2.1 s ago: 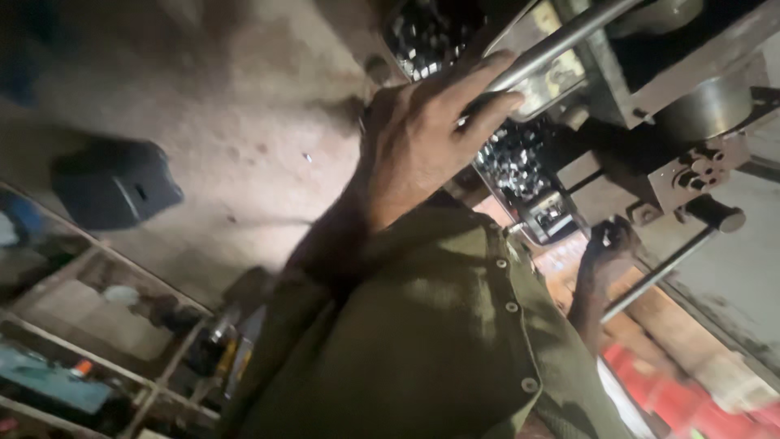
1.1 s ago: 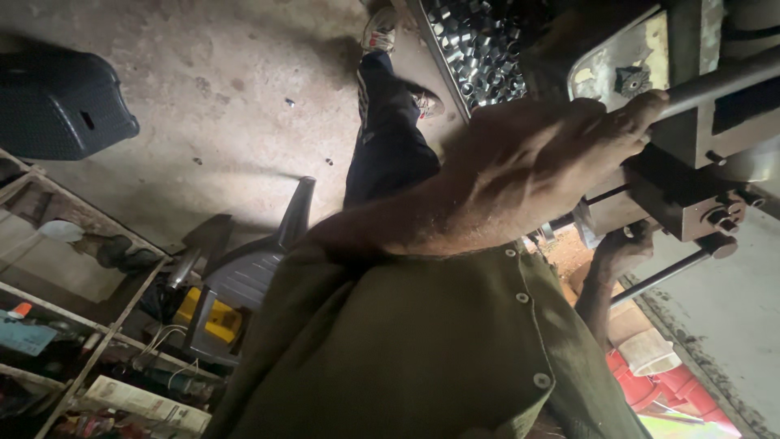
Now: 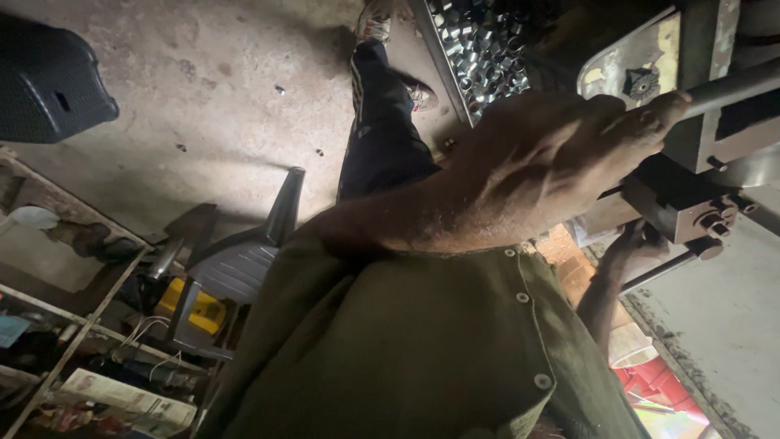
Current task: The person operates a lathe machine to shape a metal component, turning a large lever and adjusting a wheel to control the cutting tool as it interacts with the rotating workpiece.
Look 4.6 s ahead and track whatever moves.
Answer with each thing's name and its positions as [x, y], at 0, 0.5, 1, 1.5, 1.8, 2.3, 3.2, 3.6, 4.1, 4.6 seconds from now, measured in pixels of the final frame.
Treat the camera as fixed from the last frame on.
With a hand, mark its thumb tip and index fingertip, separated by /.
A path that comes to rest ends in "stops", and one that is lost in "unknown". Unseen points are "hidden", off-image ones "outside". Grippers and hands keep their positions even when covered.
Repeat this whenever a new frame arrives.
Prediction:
long steel lathe lever with red cloth: [734, 88] [706, 140] [673, 121] [657, 121] [647, 121] [653, 157] [732, 156] outside outside [725, 160]
lathe handwheel: [556, 228] [556, 228] [556, 228] [556, 228] [556, 228] [556, 228] [556, 228] [556, 228] [556, 228] [564, 248]
left hand: [603, 158]/[662, 104] [612, 193]/[635, 160] [582, 187]/[602, 139] [589, 165]/[616, 121] [578, 165]/[602, 124] [595, 191]/[624, 147] [623, 209]/[637, 162] [695, 185]/[716, 125] [657, 211]/[680, 164] [611, 206]/[633, 174]
right hand: [645, 208]/[636, 214] [641, 236]/[645, 232] [614, 228]/[621, 223] [606, 218]/[606, 212] [580, 260]/[581, 259] [545, 197]/[555, 174] [555, 158]/[557, 163] [594, 164]/[626, 149] [535, 289]/[541, 294] [485, 280]/[485, 284]

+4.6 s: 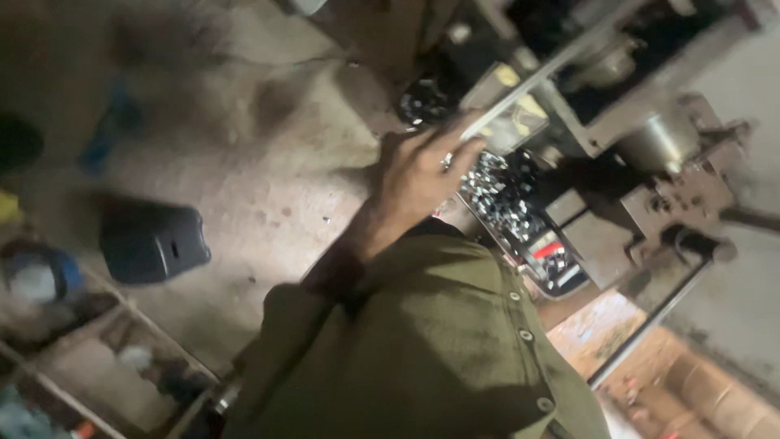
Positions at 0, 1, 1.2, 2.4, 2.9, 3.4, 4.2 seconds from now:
long steel lathe lever with red cloth: [555, 63] [243, 69] [244, 58] [221, 30] outside outside outside
lathe handwheel: [475, 214] [491, 221] [489, 216] [518, 223] [529, 217] [531, 209] [539, 201]
left hand: [485, 141]/[487, 106] [117, 269]/[141, 248] [138, 251]/[153, 241] outside/[55, 245] outside outside outside
right hand: [501, 277]/[506, 281] [453, 235]/[463, 211] [450, 229]/[458, 208] [438, 211]/[434, 215] [446, 226]/[432, 216] [447, 217]/[433, 209] [489, 226]/[458, 225]

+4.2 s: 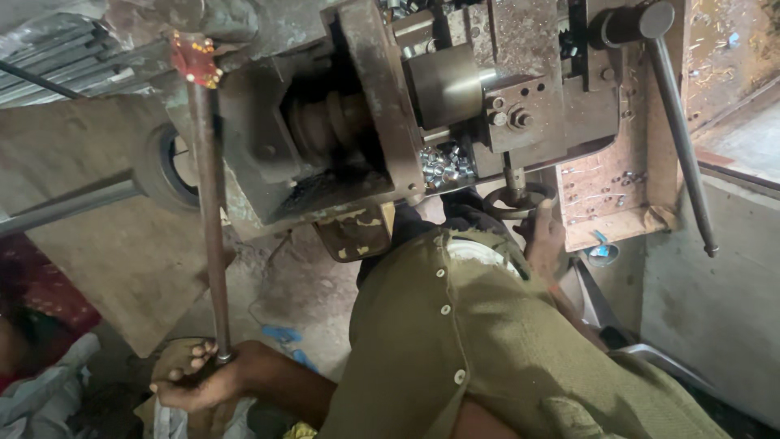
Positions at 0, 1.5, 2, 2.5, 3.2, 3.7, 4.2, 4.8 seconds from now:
long steel lathe lever with red cloth: [211, 207] [209, 212] [213, 206] [201, 224] [229, 217] [215, 216] stops
left hand: [152, 390]/[175, 372] [155, 398]/[183, 380] [151, 392]/[176, 374] [153, 411]/[174, 386] [219, 365]/[182, 388] [153, 394]/[179, 374] [159, 399]/[173, 372] [154, 394]/[178, 370]
right hand: [546, 205]/[524, 219] [576, 186]/[544, 221] [485, 213]/[492, 208] [492, 210]/[486, 198] [488, 214]/[499, 210] [500, 211]/[500, 203] [562, 201]/[530, 211] [573, 191]/[542, 224]

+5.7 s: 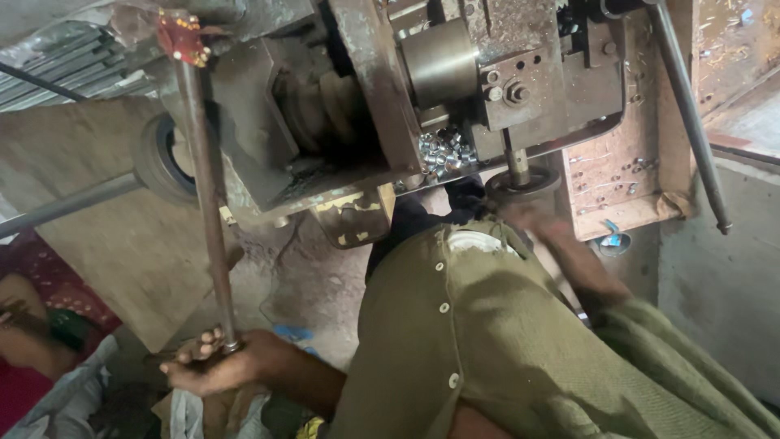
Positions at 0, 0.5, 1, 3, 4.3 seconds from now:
left hand: [167, 372]/[190, 354] [178, 376]/[199, 360] [161, 376]/[175, 361] [187, 375]/[191, 354] [151, 375]/[177, 361]
right hand: [492, 200]/[490, 195] [480, 199]/[484, 194] [491, 208]/[493, 197] [519, 192]/[511, 188] [571, 173]/[542, 206]

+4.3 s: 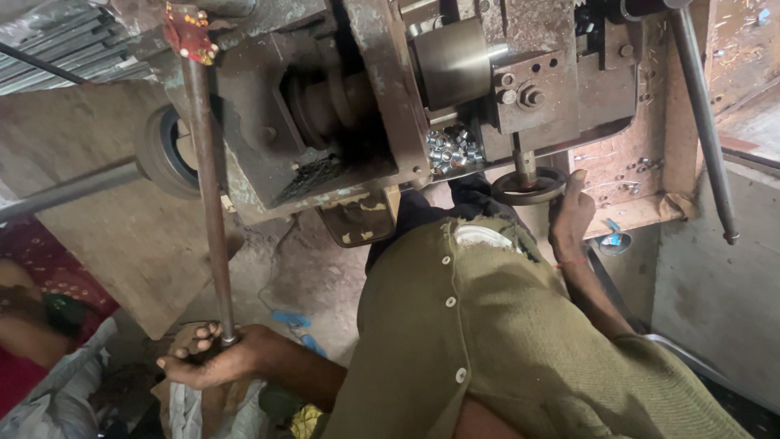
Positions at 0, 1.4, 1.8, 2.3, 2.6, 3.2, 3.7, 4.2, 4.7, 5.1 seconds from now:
left hand: [160, 366]/[185, 352] [167, 367]/[176, 347] [154, 363]/[179, 348] [154, 362]/[181, 348] [154, 362]/[180, 347] [161, 369]/[171, 348] [192, 353]/[191, 348] [176, 366]/[185, 343] [155, 373]/[182, 356] [156, 372]/[185, 356]
right hand: [582, 172]/[551, 204] [512, 186]/[515, 181] [523, 187]/[523, 175] [574, 177]/[539, 193] [581, 172]/[548, 201] [498, 194]/[498, 189] [518, 191]/[514, 181] [490, 204]/[498, 196] [499, 214]/[501, 217] [501, 207]/[499, 199]

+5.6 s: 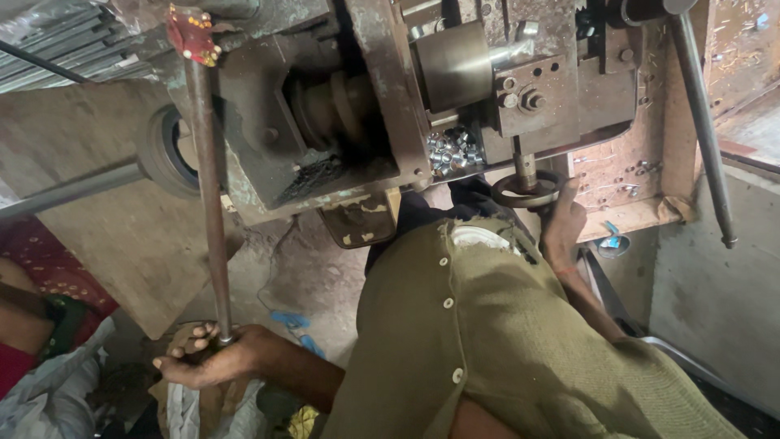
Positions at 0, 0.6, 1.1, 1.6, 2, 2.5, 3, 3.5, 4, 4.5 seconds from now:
long steel lathe lever with red cloth: [211, 193] [210, 193] [216, 188] [227, 184] [209, 191] [210, 193] [205, 193] [208, 191] [207, 187] [215, 186]
left hand: [158, 369]/[186, 352] [163, 371]/[181, 347] [211, 335]/[171, 367] [202, 347]/[177, 347] [155, 364]/[168, 347] [155, 365]/[173, 351] [156, 362]/[166, 348] [154, 361]/[175, 348] [167, 365]/[167, 344] [161, 362]/[188, 345]
right hand: [574, 181]/[541, 185] [586, 173]/[555, 209] [491, 198]/[496, 192] [517, 204]/[520, 202] [511, 213]/[509, 210] [528, 199]/[516, 207] [578, 176]/[546, 207] [507, 199]/[512, 197] [494, 212]/[494, 205] [503, 213]/[503, 197]

